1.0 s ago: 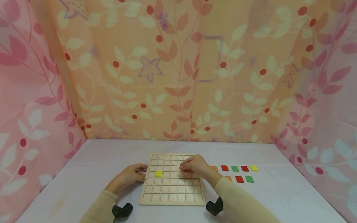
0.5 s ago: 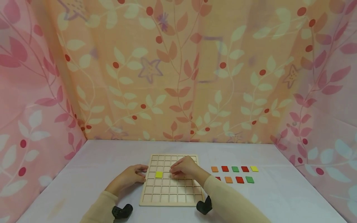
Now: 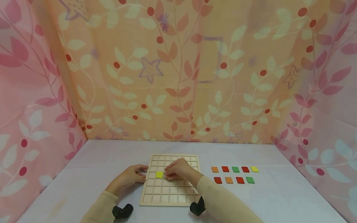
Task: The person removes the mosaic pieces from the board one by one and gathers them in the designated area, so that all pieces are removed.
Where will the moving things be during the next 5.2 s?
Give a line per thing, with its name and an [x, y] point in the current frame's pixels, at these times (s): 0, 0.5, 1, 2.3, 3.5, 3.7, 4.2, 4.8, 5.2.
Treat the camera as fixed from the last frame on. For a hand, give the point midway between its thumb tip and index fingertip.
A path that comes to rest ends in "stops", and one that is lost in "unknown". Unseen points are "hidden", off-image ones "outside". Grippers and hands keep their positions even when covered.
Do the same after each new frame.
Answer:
yellow square mosaic tile: [160, 175] [160, 175] [160, 175] [165, 170] [193, 170] [199, 170] [210, 168] [227, 172] [238, 174]
right hand: [163, 173] [160, 174] [160, 174] [166, 168] [195, 167] [200, 167] [210, 168] [228, 170] [239, 171]

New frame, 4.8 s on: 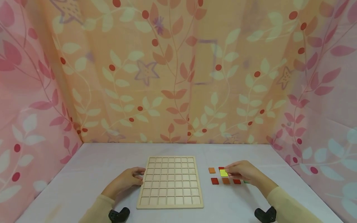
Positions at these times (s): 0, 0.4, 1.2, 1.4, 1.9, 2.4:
yellow square mosaic tile: [224, 173] [234, 174] [253, 175] [254, 177] [256, 178] hidden
right hand: [225, 171] [235, 172] [253, 173] [255, 174] [257, 176] unknown

